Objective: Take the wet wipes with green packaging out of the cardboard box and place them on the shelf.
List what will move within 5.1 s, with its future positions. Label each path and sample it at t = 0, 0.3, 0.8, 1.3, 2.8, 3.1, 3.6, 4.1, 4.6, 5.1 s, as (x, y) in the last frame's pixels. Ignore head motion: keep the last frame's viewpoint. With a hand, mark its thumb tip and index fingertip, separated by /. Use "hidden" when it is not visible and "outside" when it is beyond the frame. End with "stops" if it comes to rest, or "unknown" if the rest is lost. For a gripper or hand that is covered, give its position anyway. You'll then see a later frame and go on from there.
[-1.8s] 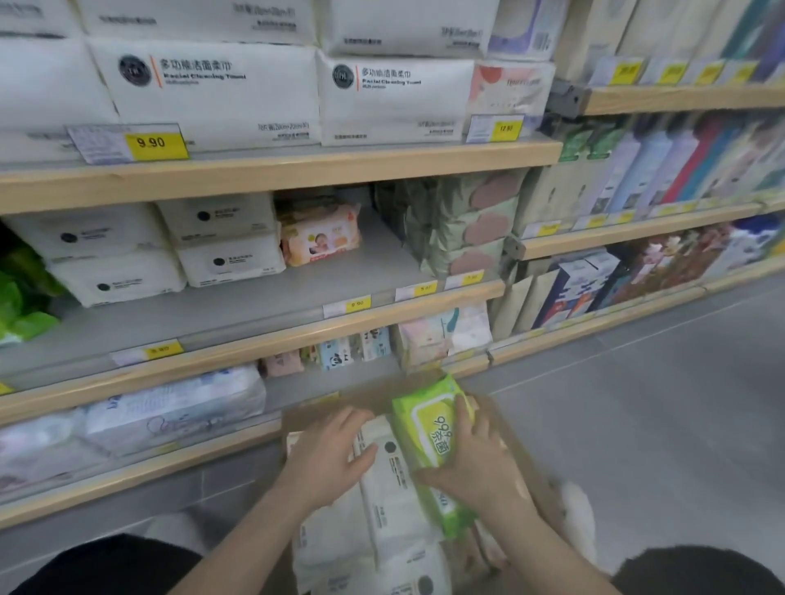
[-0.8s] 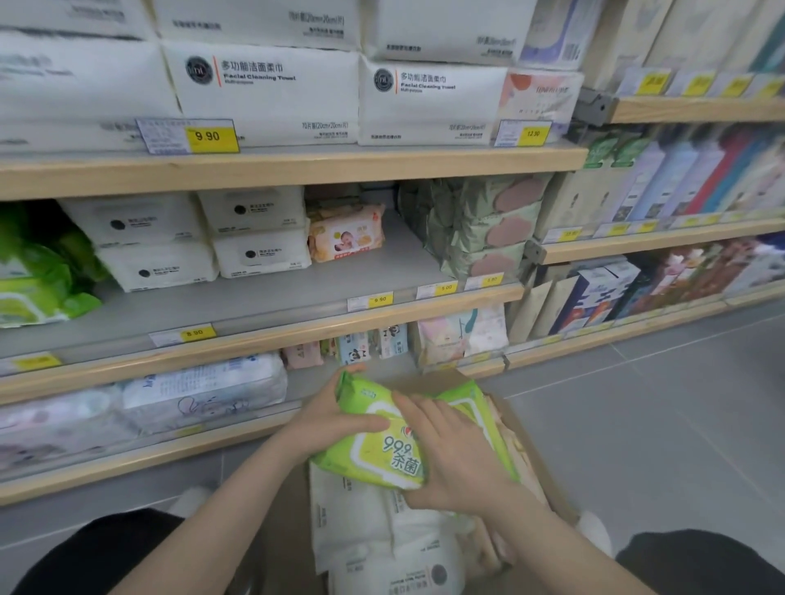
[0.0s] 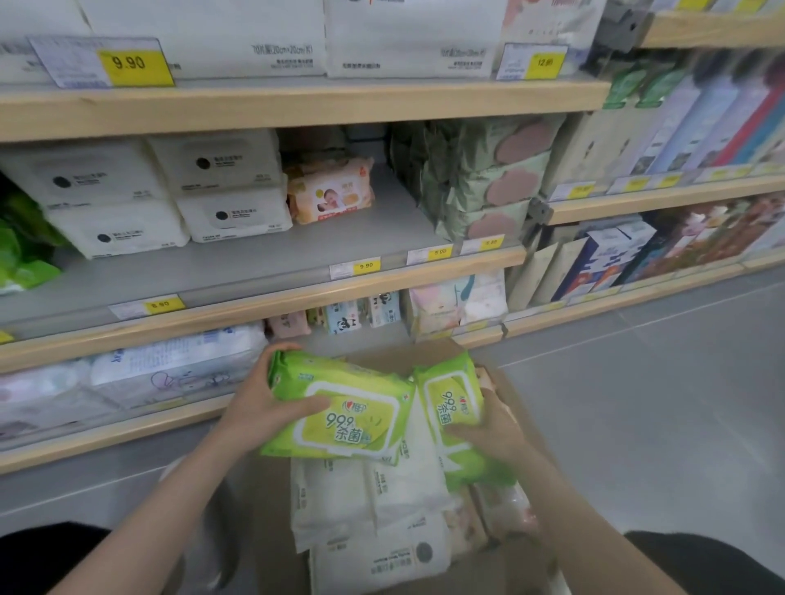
green wet wipes pack: (342, 411) (341, 409) (344, 409) (319, 386) outside outside outside (24, 355) outside outside
green wet wipes pack: (456, 417) (456, 418) (456, 418) (450, 360) (38, 286) outside outside stops
left hand: (334, 408)/(306, 349) (331, 401)/(309, 346) (341, 394)/(316, 341) (297, 392)/(262, 338) outside outside outside outside outside outside
right hand: (445, 434)/(469, 402) (439, 425)/(469, 387) (448, 421)/(475, 376) (440, 381)/(466, 318) (19, 300)/(26, 251) outside outside outside outside outside

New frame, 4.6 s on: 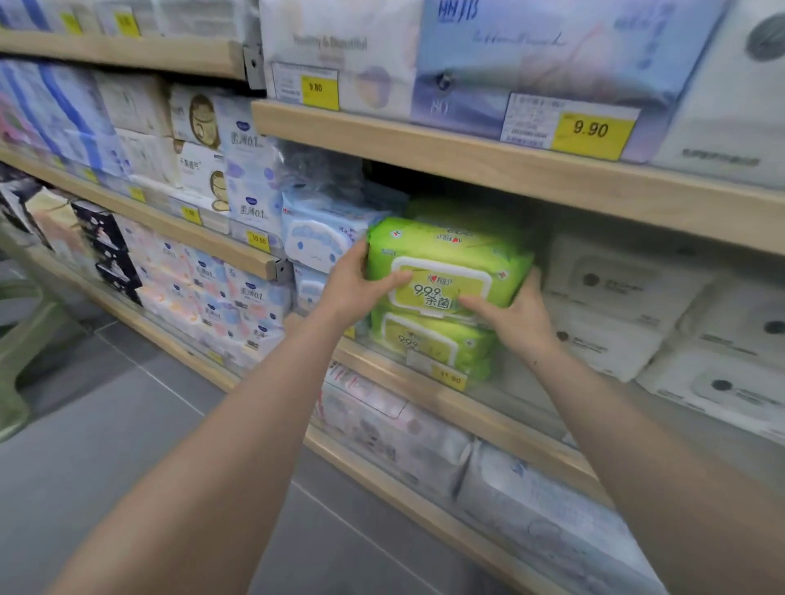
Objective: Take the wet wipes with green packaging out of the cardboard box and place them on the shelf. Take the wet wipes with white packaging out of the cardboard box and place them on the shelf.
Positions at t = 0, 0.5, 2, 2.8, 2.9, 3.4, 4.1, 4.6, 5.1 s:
green wet wipes pack: (444, 272) (427, 271) stops
white wet wipes pack: hidden hidden outside hidden hidden hidden outside (666, 398) (613, 388)
white wet wipes pack: hidden hidden outside outside outside outside outside (475, 481) (456, 476)
left hand: (409, 275)/(392, 248) (410, 289)/(357, 256) outside outside outside outside outside/(589, 465) (503, 488)/(456, 380) (485, 485)/(445, 385)
right hand: (459, 296)/(507, 262) (480, 314)/(534, 281) outside outside outside unknown

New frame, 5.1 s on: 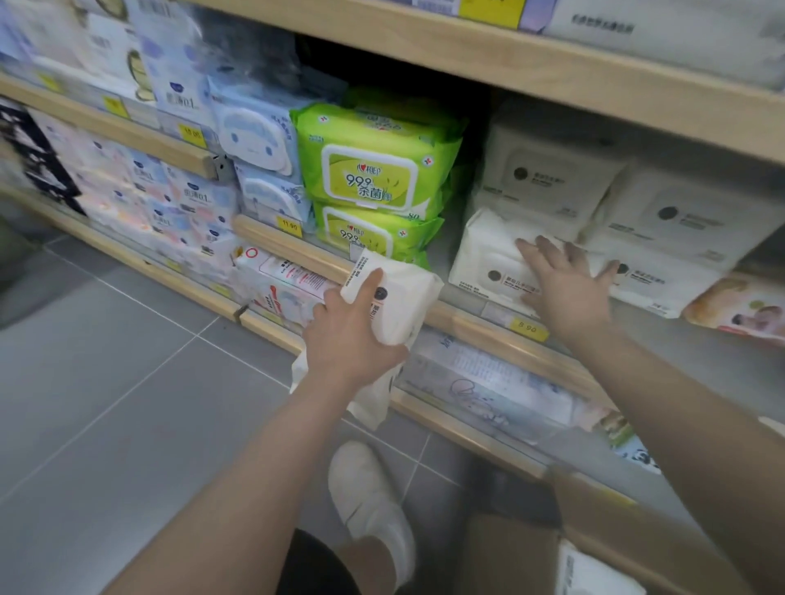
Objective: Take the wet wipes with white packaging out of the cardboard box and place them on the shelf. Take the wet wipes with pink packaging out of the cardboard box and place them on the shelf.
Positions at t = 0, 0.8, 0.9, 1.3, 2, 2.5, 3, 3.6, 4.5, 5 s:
white wet wipes pack: (521, 267) (511, 243) (511, 243) (511, 243) (511, 243) (511, 243) (509, 243) stops
white wet wipes pack: (374, 334) (395, 339) (421, 343) (538, 365) (588, 438) (701, 298) (641, 294) (641, 288) (652, 298) (652, 298)
left hand: (404, 345)/(373, 267) (421, 353)/(393, 268) (450, 363)/(419, 267) (574, 398)/(496, 263) (592, 439)/(594, 370) (598, 250)/(567, 227) (555, 265)/(553, 229) (566, 267)/(551, 230) outside outside
right hand: (525, 292)/(524, 238) (482, 300)/(507, 270) (482, 316)/(500, 300) (557, 336)/(612, 286) (592, 509)/(605, 373) (711, 342)/(731, 239) (621, 311)/(632, 254) (647, 303)/(658, 257) outside outside

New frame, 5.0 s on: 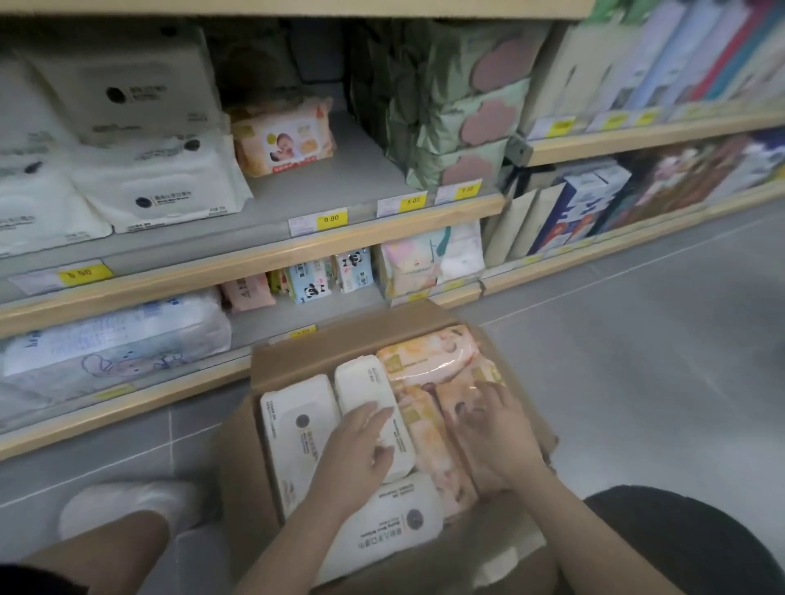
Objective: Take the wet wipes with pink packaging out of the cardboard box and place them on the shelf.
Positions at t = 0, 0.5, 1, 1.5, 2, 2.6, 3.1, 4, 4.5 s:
pink baby wipes pack: (481, 423) (478, 427) (426, 398) (316, 381) (314, 369) (284, 338) (154, 217) (170, 219) (177, 216)
pink baby wipes pack: (427, 356) (427, 356) (427, 356) (422, 360) (427, 362) (424, 325) (305, 155) (308, 160) (278, 149)
left hand: (392, 437)/(394, 397) (402, 434)/(406, 396) (425, 407)/(411, 352) (313, 394)/(287, 364) (310, 376)/(287, 354) (279, 344)/(246, 314) (155, 215)/(100, 184) (154, 222)/(123, 198) (164, 218)/(131, 195)
right hand: (456, 415)/(475, 381) (458, 430)/(490, 400) (424, 429)/(444, 363) (432, 387)/(430, 341) (417, 383)/(418, 338) (425, 347)/(436, 300) (310, 185)/(313, 112) (289, 179)/(258, 130) (217, 152)/(215, 120)

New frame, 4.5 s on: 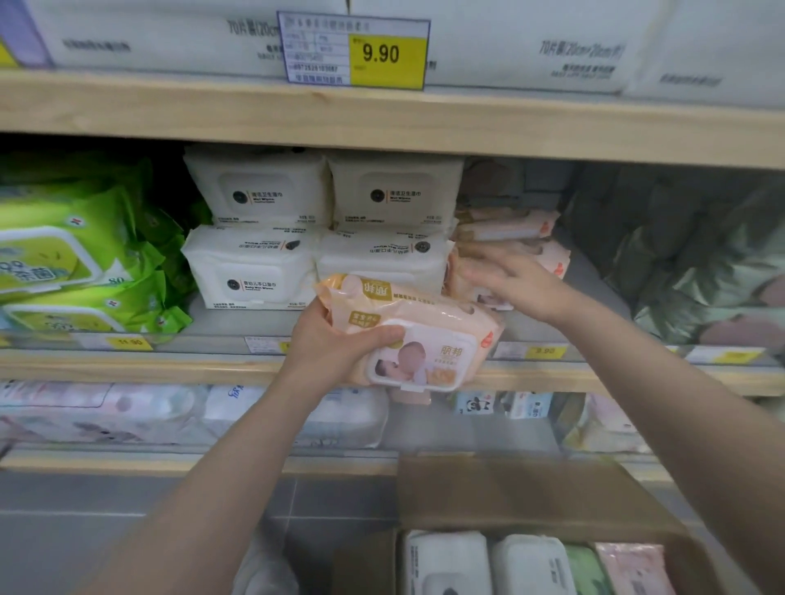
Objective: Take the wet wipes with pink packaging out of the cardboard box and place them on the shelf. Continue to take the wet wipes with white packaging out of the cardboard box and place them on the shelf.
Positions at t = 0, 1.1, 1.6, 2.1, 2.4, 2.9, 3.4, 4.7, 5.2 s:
pink baby wipes pack: (411, 334) (514, 308) (528, 310) stops
white wet wipes pack: (532, 567) (532, 567) (532, 567) (532, 567) outside (583, 575) outside (580, 500) (284, 283)
white wet wipes pack: outside outside outside outside outside outside outside (284, 559) (41, 457)
left hand: (398, 334)/(376, 302) (447, 299)/(440, 258) (488, 460)/(478, 400) outside outside outside outside outside/(315, 454) (37, 458)/(52, 350)
right hand: (461, 269)/(461, 234) (504, 328)/(497, 263) (555, 457)/(560, 371) outside outside/(572, 579) outside/(664, 568) outside outside/(603, 462) (291, 333)/(253, 254)

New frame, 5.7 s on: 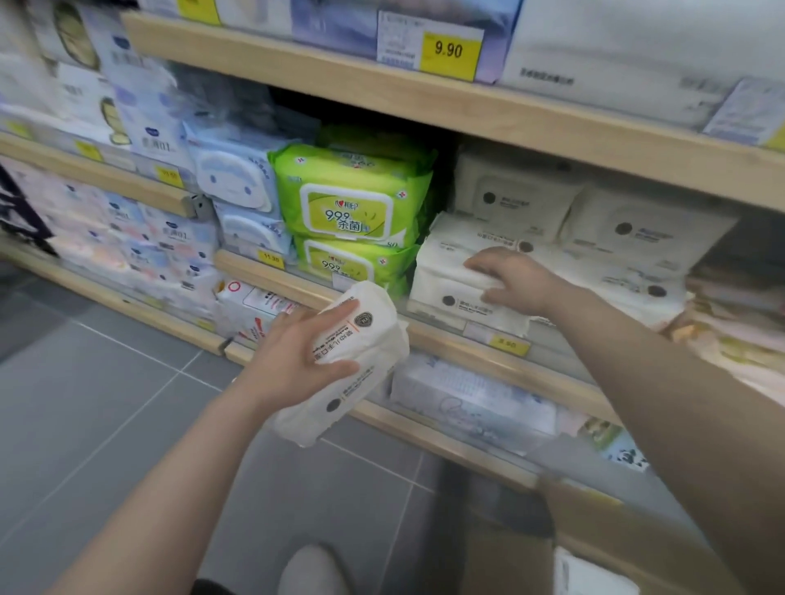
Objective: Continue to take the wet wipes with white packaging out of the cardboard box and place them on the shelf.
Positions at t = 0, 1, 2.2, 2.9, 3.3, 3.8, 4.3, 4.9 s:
white wet wipes pack: (340, 363) (603, 401) (600, 302) (597, 327) stops
left hand: (356, 365)/(357, 297) (524, 381)/(481, 309) (494, 316)/(510, 276) (502, 306)/(505, 271) (507, 309)/(507, 267) (698, 515)/(681, 448) outside/(580, 572) outside/(555, 563)
right hand: (484, 296)/(467, 262) (665, 427)/(676, 359) (590, 326)/(573, 249) (595, 349)/(596, 285) (577, 333)/(593, 282) outside outside outside

